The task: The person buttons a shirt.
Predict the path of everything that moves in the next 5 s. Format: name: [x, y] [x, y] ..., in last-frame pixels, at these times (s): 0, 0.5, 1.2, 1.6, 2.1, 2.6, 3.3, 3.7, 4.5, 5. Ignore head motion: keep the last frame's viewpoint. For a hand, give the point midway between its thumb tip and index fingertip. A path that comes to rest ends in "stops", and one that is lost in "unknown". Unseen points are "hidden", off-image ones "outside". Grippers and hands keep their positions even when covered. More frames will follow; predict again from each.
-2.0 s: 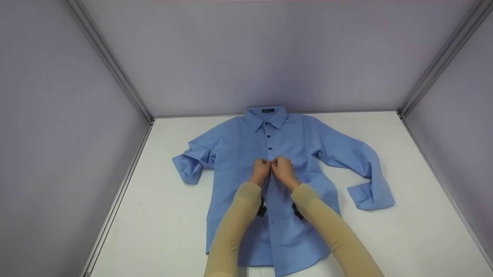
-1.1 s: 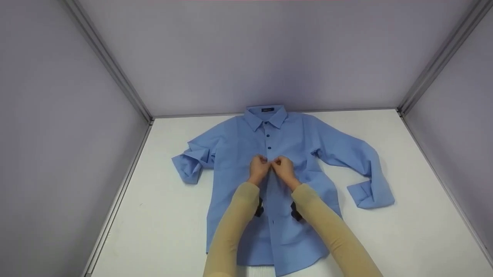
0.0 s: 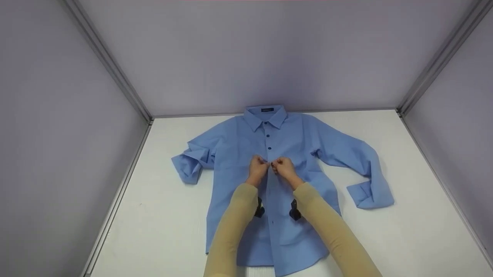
right hand: [273, 164] [273, 166] [273, 163] [269, 164] [269, 165] [272, 168] [274, 190] [279, 193] [281, 194] [283, 193]

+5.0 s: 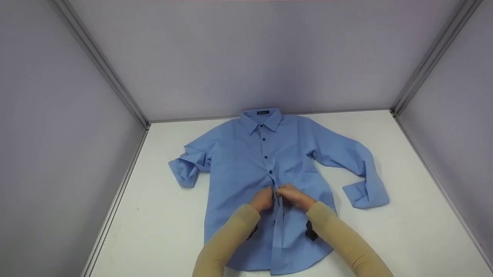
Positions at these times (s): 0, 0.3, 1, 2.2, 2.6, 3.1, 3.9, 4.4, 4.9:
right hand: [279, 194] [276, 195] [271, 195] [269, 198] stops

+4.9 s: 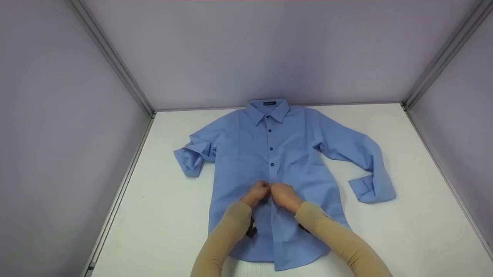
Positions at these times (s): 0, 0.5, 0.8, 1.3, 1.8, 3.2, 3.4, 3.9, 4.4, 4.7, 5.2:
left hand: [269, 188] [269, 185] [269, 182] [268, 178] [266, 181] [267, 177] [267, 176] [271, 176] [268, 178] [267, 188] [269, 202]
right hand: [273, 193] [272, 188] [274, 189] [274, 184] [273, 182] [273, 179] [272, 177] [274, 176] [273, 178] [274, 186] [275, 201]

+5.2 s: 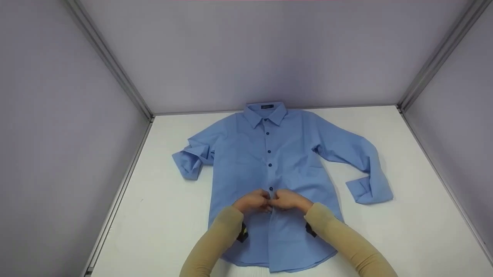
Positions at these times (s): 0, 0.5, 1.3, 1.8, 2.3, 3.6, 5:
left hand: [267, 204] [272, 216] [270, 213] [271, 220] [273, 212] [268, 203] [270, 205]
right hand: [273, 203] [277, 212] [278, 202] [279, 206] [281, 213] [275, 201] [274, 203]

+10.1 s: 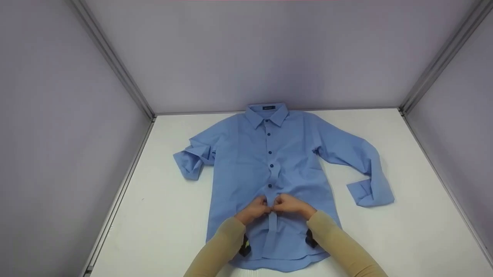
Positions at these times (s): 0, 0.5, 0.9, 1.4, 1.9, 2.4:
left hand: [266, 208] [266, 208] [266, 208] [268, 209] [269, 224] unknown

